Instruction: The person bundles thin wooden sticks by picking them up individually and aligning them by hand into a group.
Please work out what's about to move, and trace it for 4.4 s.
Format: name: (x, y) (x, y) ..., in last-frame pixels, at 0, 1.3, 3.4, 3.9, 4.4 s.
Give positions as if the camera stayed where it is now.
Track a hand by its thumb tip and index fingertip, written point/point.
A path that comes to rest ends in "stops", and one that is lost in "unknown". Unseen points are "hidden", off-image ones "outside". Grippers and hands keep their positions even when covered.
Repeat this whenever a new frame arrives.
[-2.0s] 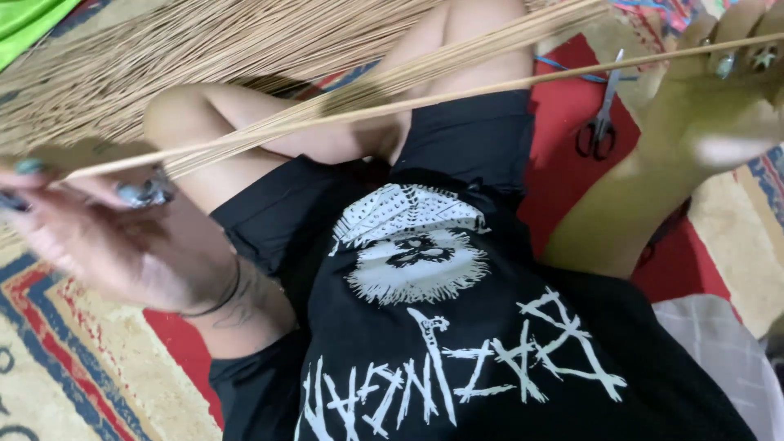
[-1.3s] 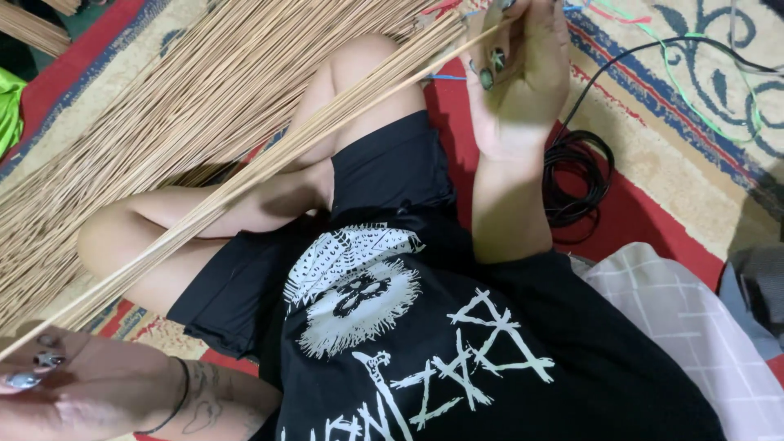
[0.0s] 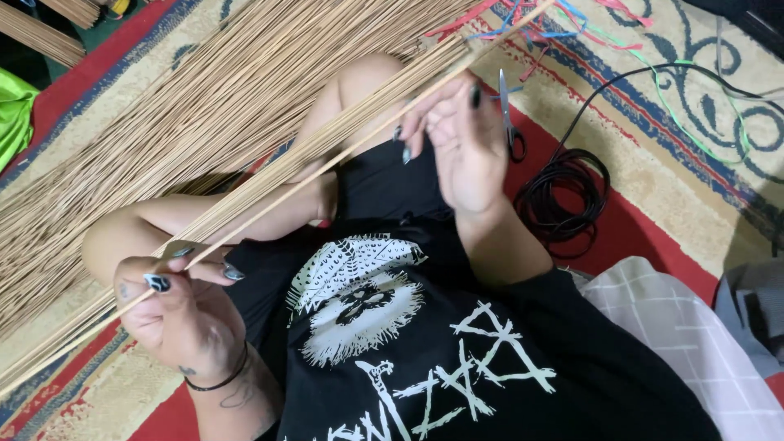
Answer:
single thin wooden stick: (251, 222) (255, 225) (208, 248) (194, 238) (217, 232)
left hand: (172, 275)/(182, 270) (155, 289)/(159, 290) (98, 323)/(95, 320) (61, 327)/(52, 329) (77, 319)/(74, 317)
right hand: (459, 103)/(426, 105) (647, 32)/(604, 39) unknown

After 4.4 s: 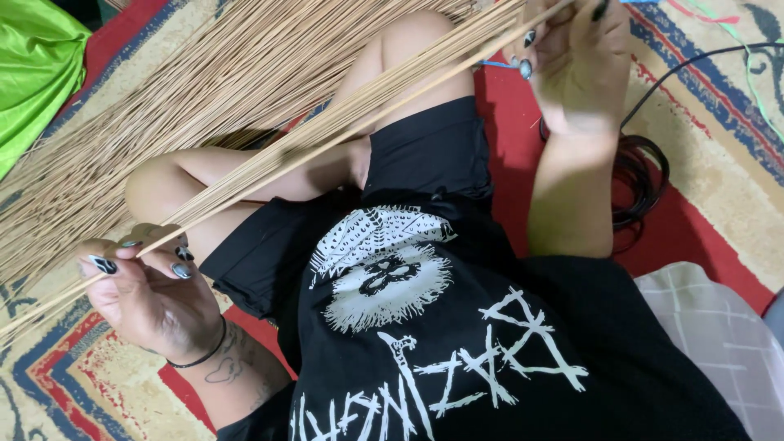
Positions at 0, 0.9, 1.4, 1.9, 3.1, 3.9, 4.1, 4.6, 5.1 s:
single thin wooden stick: (257, 187) (229, 202) (222, 194) (266, 194) (338, 155) (333, 119) (363, 135) (350, 141) (293, 151)
left hand: (124, 257)/(121, 255) (72, 283)/(104, 271) (77, 273)/(115, 254) (117, 269)/(155, 252) (180, 234)/(209, 223) (161, 212)/(188, 202) (218, 203)/(252, 190) (196, 215)/(230, 187) (59, 282)/(85, 246)
right hand: (580, 5)/(545, 17) outside/(634, 15) outside/(623, 25) (578, 25)/(542, 39) (441, 82)/(432, 104) (435, 70)/(432, 83) (395, 104)/(398, 113) (381, 117)/(389, 124) (428, 65)/(430, 69)

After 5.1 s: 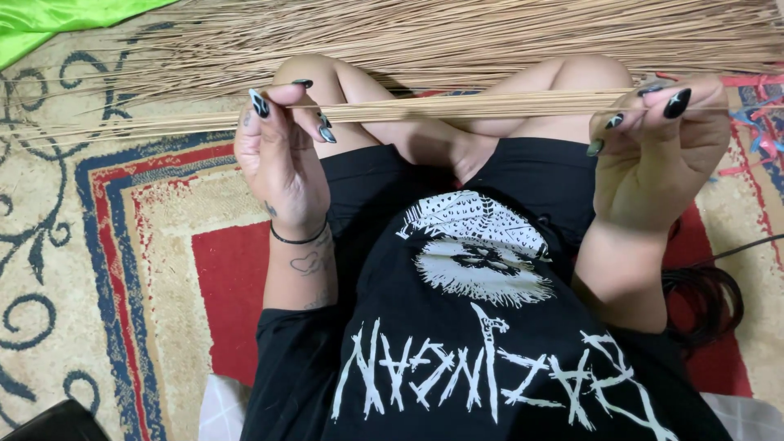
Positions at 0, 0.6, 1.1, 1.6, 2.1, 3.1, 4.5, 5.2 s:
single thin wooden stick: (514, 109) (595, 121) (594, 142) (527, 118) (488, 113) (469, 122) (421, 125) (423, 130)
left hand: (262, 109)/(295, 92) (342, 161)/(363, 110) (404, 142)/(416, 150) (307, 110)/(344, 122) (270, 108)/(275, 99) (326, 116)/(325, 118) (346, 115)/(374, 115) (360, 129)/(380, 128)
right hand: (668, 101)/(657, 107) (586, 111)/(590, 121) (518, 135)/(513, 140) (623, 109)/(600, 112) (688, 103)/(659, 105) (713, 120)/(689, 118) outside outside

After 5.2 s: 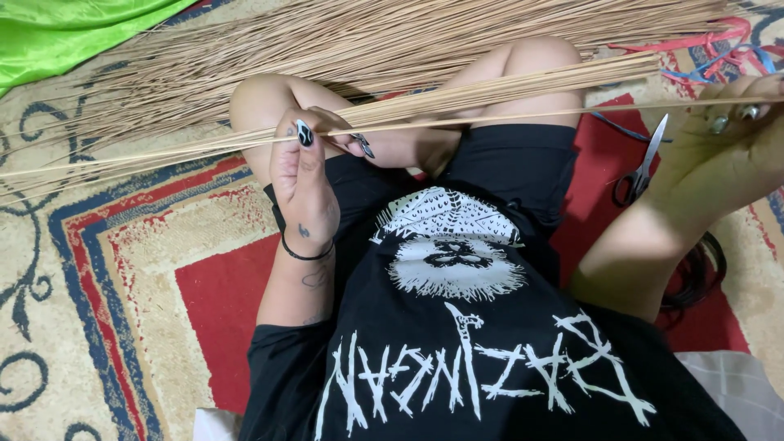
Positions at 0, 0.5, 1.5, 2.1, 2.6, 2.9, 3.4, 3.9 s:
single thin wooden stick: (380, 129) (383, 126) (377, 153) (378, 143) (361, 142) (352, 142) (317, 124) (317, 122)
left hand: (310, 136)/(333, 133) (412, 164)/(404, 125) (397, 154)/(406, 155) (375, 155)/(372, 158) (271, 145)/(173, 87) (433, 129)/(448, 120) (450, 123)/(452, 117) (477, 141)/(469, 136)
right hand: outside/(755, 119) outside/(759, 143) (778, 108)/(759, 141) outside/(764, 136) unknown

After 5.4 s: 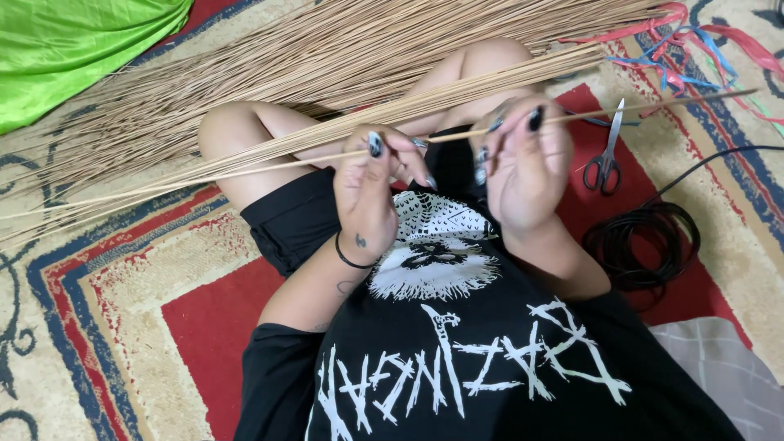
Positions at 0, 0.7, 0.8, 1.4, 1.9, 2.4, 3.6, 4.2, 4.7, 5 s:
single thin wooden stick: (343, 154) (388, 141) (390, 163) (419, 145) (438, 119) (436, 148) (415, 91) (429, 73) (468, 79) (473, 79)
left hand: (379, 141)/(408, 147) (361, 145)/(399, 145) (396, 151)/(431, 154) (377, 137)/(402, 134) (353, 133)/(381, 127) (373, 140)/(403, 138) (278, 137)/(313, 122) (191, 151)/(214, 115) (257, 149)/(289, 139) (264, 148)/(290, 140)
right hand: (535, 117)/(506, 132) (531, 118)/(511, 122) (489, 136)/(475, 143) (490, 130)/(482, 133) (539, 108)/(528, 107) (483, 138)/(479, 140) (501, 57)/(510, 65) outside (552, 29)/(553, 35) (528, 62)/(519, 60)

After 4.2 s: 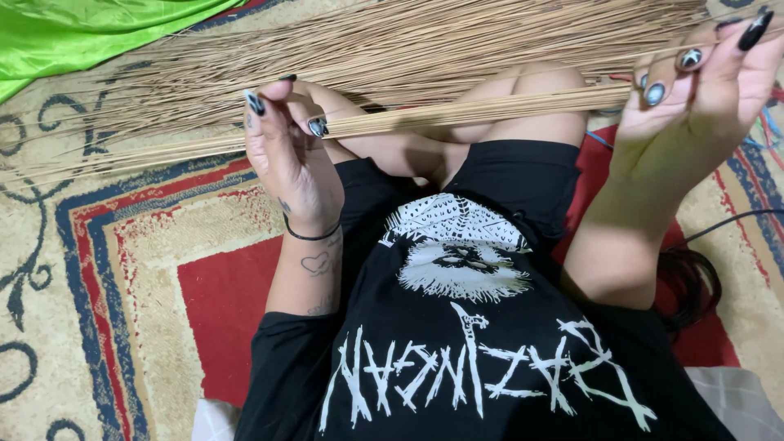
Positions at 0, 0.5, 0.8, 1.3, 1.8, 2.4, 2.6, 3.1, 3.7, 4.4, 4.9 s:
single thin wooden stick: (502, 77) (543, 88) (551, 88) (571, 160) (532, 151) (462, 131) (469, 118) (472, 135) (502, 106) (516, 125) (507, 133)
left hand: (262, 114)/(288, 84) (327, 122)/(356, 118) (335, 122)/(358, 119) (357, 129)/(379, 130) (355, 131)/(381, 139) (362, 119)/(374, 119) (330, 120)/(334, 114) (371, 128)/(385, 129) (319, 112)/(329, 108) (384, 135)/(399, 127) (379, 141)/(387, 136)
right hand: (726, 34)/(749, 12) (634, 53)/(632, 60) (608, 80)/(596, 78) (512, 142)/(515, 142) (487, 142)/(491, 142) (522, 125)/(527, 128) (555, 116)/(556, 121) (532, 121)/(513, 132) (618, 100)/(591, 105) (774, 107)/(733, 99) outside

